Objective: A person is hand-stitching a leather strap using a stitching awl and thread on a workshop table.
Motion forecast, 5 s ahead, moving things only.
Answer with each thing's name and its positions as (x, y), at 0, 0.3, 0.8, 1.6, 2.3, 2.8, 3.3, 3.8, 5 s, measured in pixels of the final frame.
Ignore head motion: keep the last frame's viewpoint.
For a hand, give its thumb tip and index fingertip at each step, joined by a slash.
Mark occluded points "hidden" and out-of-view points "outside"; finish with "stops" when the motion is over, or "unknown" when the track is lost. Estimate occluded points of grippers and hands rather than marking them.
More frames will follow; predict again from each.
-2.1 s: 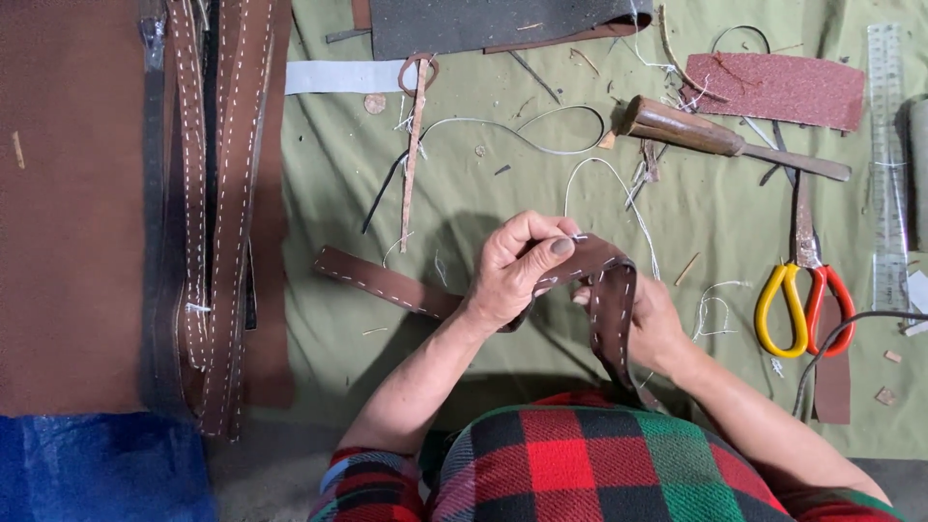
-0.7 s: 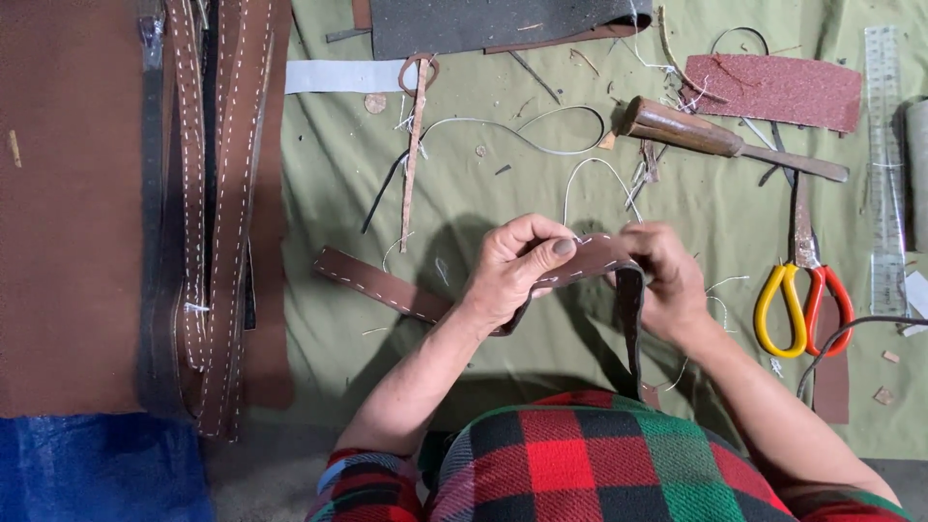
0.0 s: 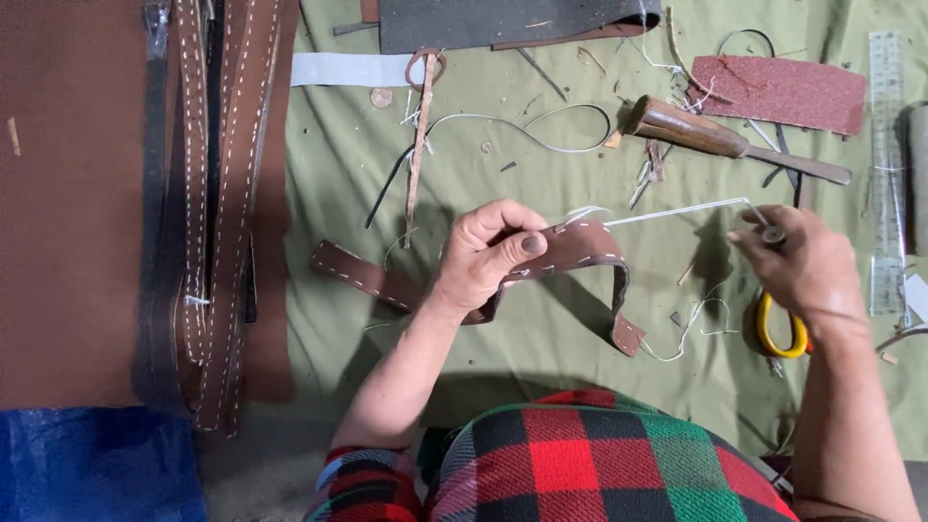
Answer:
brown stitched leather strap: (551, 251) (583, 270) (566, 245) (587, 259) (587, 256) (591, 261) (616, 318) (613, 308) (618, 306)
wooden-handled stitching awl: (771, 233) (845, 218) (825, 219) (796, 228) (729, 232) (712, 237) (650, 280) (671, 262) (772, 220)
white stitching thread: (679, 212) (717, 224) (722, 205) (667, 210) (663, 216) (651, 214) (634, 273) (634, 250) (701, 232)
left hand: (542, 241)/(542, 235) (569, 256)/(571, 251) (547, 233)/(547, 233) (575, 249)/(571, 250) (574, 245)/(569, 246) (583, 255)/(581, 251) (603, 308)/(607, 296) (598, 296)/(599, 285) (606, 297)/(600, 295)
right hand: (728, 237)/(740, 221) (830, 193)/(833, 193) (768, 212)/(785, 216) (753, 246)/(768, 230) (696, 240)/(704, 237) (715, 249)/(699, 225) (665, 291)/(633, 285) (677, 275)/(657, 267) (762, 232)/(739, 199)

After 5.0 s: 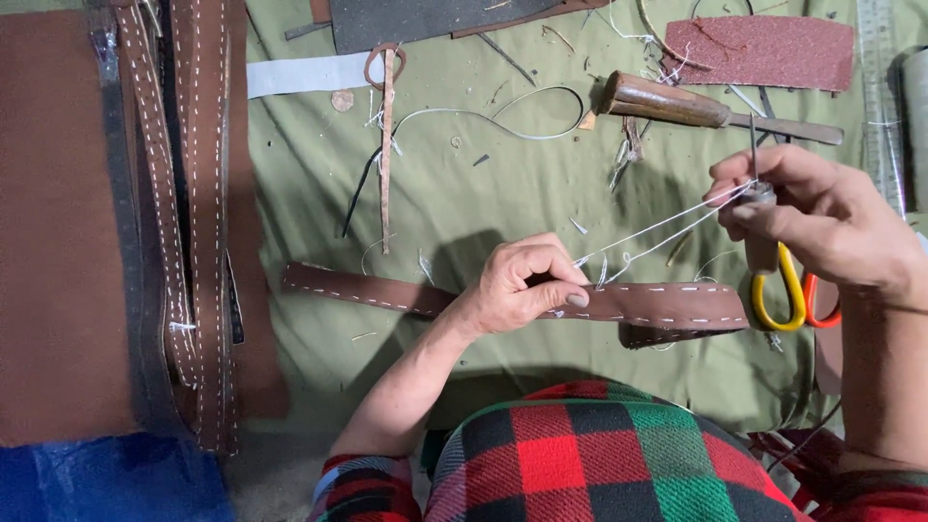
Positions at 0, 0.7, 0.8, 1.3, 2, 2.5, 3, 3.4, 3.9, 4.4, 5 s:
brown stitched leather strap: (597, 303) (594, 298) (595, 298) (597, 303) (599, 311) (596, 302) (599, 285) (604, 286) (585, 263) stops
wooden-handled stitching awl: (757, 197) (770, 198) (784, 201) (757, 210) (664, 259) (668, 259) (673, 259) (678, 259) (696, 265) (625, 283) (620, 278)
white stitching thread: (670, 226) (659, 220) (664, 221) (602, 261) (614, 282) (684, 230) (744, 186) (765, 167) stops
left hand: (585, 295)/(579, 293) (581, 292)/(573, 287) (583, 293)/(576, 288) (584, 296)/(581, 293) (586, 301)/(586, 292) (584, 298)/(582, 292) (588, 284)/(582, 277) (590, 283)/(589, 275) (575, 260)/(580, 255) (574, 254)/(575, 243) (580, 256)/(583, 244)
right hand: (747, 211)/(722, 177) (767, 226)/(744, 179) (777, 218)/(757, 179) (747, 241)/(723, 218) (666, 274)/(654, 282) unknown

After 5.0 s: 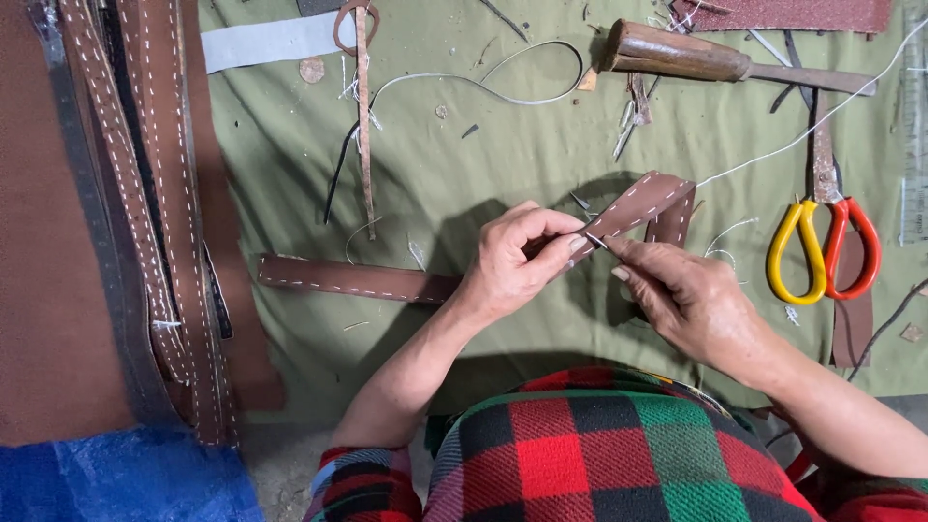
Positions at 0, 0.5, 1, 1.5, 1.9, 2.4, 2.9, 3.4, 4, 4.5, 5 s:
brown stitched leather strap: (587, 239) (589, 239) (592, 223) (593, 196) (580, 198) (559, 203) (570, 195) (571, 205) (547, 224) stops
wooden-handled stitching awl: (624, 261) (623, 261) (607, 258) (595, 249) (585, 242) (572, 232) (568, 238) (565, 234) hidden hidden hidden
white stitching thread: (795, 142) (795, 142) (795, 142) (795, 142) (795, 142) (795, 142) (795, 142) (753, 102) (714, 154) (667, 188) (653, 201)
left hand: (579, 238)/(582, 225) (580, 238)/(582, 225) (571, 233)/(580, 234) (576, 213)/(573, 233) (575, 218)/(557, 196) (542, 213)/(539, 198) (539, 214)/(532, 233) (554, 233)/(538, 253) (532, 235)/(552, 248) (540, 243)/(549, 258) (542, 246)/(548, 256)
right hand: (619, 272)/(607, 254) (619, 269)/(611, 259) (603, 264)/(587, 250) (574, 230)/(566, 211) (573, 234)/(569, 212) (575, 252)/(567, 223) (572, 259)/(559, 227) (574, 218)/(530, 224) (560, 188)/(537, 252) (567, 205)/(528, 219) (558, 211)/(542, 243)

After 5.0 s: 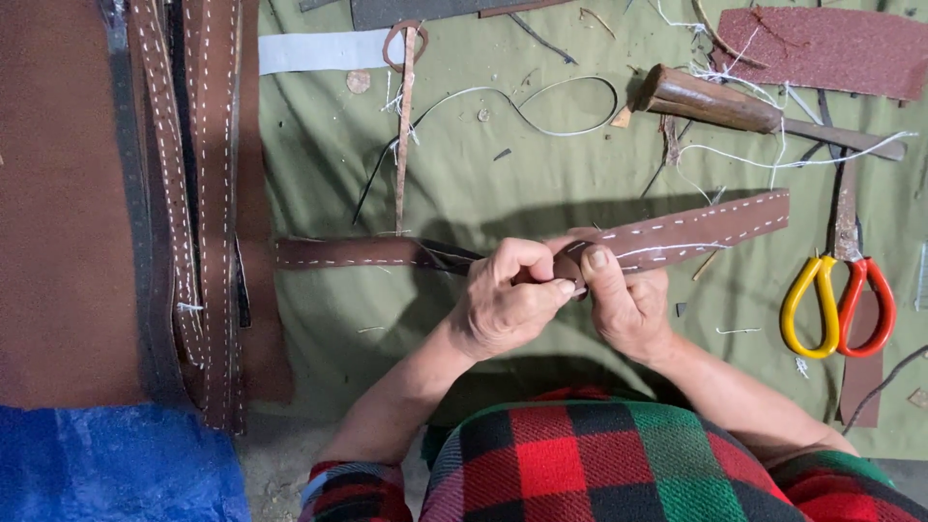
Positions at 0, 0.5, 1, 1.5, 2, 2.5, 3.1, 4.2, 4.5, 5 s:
brown stitched leather strap: (570, 261) (578, 247) (578, 254) (590, 251) (555, 261) (574, 260) (568, 263) (552, 259) (549, 262) (550, 269)
white stitching thread: (679, 246) (690, 226) (673, 245) (686, 234) (668, 192) (696, 174) (716, 185) (702, 195) stops
left hand: (567, 277)/(571, 288) (576, 274)/(585, 279) (572, 275)/(580, 282) (580, 280)/(582, 273) (570, 267)/(568, 252) (576, 271)/(573, 256) (579, 274)/(571, 259) (567, 269)/(557, 256) (574, 273)/(562, 260) (578, 279)/(564, 270)
right hand: (585, 245)/(565, 273) (599, 231)/(578, 262) (593, 238)/(569, 264) (626, 224)/(600, 235) (608, 318)/(600, 296) (628, 261)/(608, 246) (617, 236)/(599, 236) (580, 262)/(578, 244) (602, 274)/(592, 269) (608, 262)/(590, 246)

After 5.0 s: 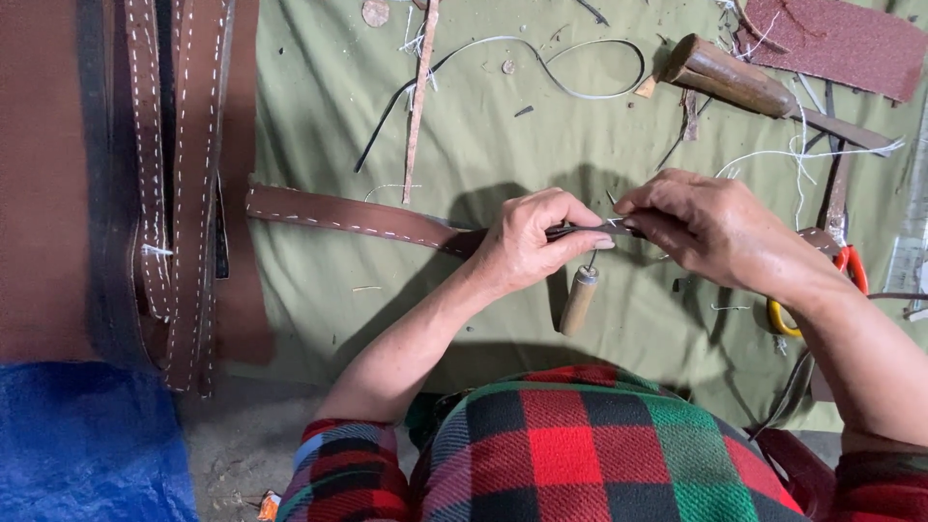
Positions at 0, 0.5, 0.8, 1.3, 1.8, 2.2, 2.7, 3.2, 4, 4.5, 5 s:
brown stitched leather strap: (577, 229) (578, 232) (579, 234) (580, 235) (584, 231) (585, 217) (581, 196) (586, 198) (595, 203) (598, 207) (612, 202)
wooden-handled stitching awl: (580, 294) (577, 298) (578, 300) (582, 301) (583, 300) (580, 291) (581, 271) (590, 282) (602, 263) (624, 293) (627, 271)
white stitching thread: (735, 161) (732, 161) (733, 161) (656, 231) (664, 230) (702, 101) (649, 106) stops
left hand: (605, 241)/(593, 230) (608, 245)/(591, 237) (609, 247)/(602, 234) (606, 252)/(605, 211) (605, 247)/(599, 218) (598, 228)/(594, 212) (580, 204)/(577, 192) (582, 197)/(576, 189) (587, 196)/(578, 195) (589, 209)/(587, 191) (591, 217)/(618, 205)
right hand: (637, 225)/(619, 208) (656, 235)/(619, 226) (635, 228)/(618, 218) (603, 190)/(596, 183) (596, 185)/(597, 173) (686, 26)/(700, 34) (632, 221)/(639, 198) (589, 243)/(564, 250) (601, 262)/(585, 260) (626, 255)/(597, 261) (620, 270)/(610, 249)

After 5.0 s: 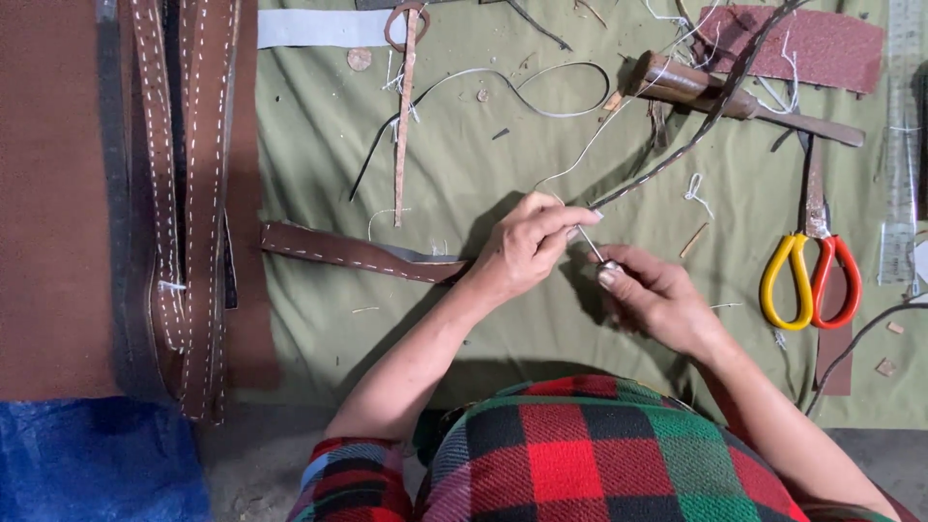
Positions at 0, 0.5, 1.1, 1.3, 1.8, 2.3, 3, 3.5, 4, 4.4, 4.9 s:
brown stitched leather strap: (586, 209) (589, 223) (597, 238) (595, 237) (580, 233) (579, 225) (579, 224) (578, 227) stops
wooden-handled stitching awl: (610, 274) (623, 309) (617, 313) (622, 304) (614, 304) (630, 283) (615, 274) stops
left hand: (568, 225)/(591, 211) (575, 234)/(593, 217) (572, 245)/(598, 237) (573, 246)/(599, 237) (569, 244)/(594, 220) (564, 241)/(584, 208) stops
right hand: (604, 274)/(593, 255) (616, 284)/(591, 278) (617, 303)/(599, 292) (623, 299)/(610, 284) (612, 305)/(603, 291) (612, 291)/(620, 266) (596, 279)/(604, 259) (591, 278)/(599, 258) (594, 272)/(602, 255) (589, 275)/(597, 257) (598, 274)/(603, 257)

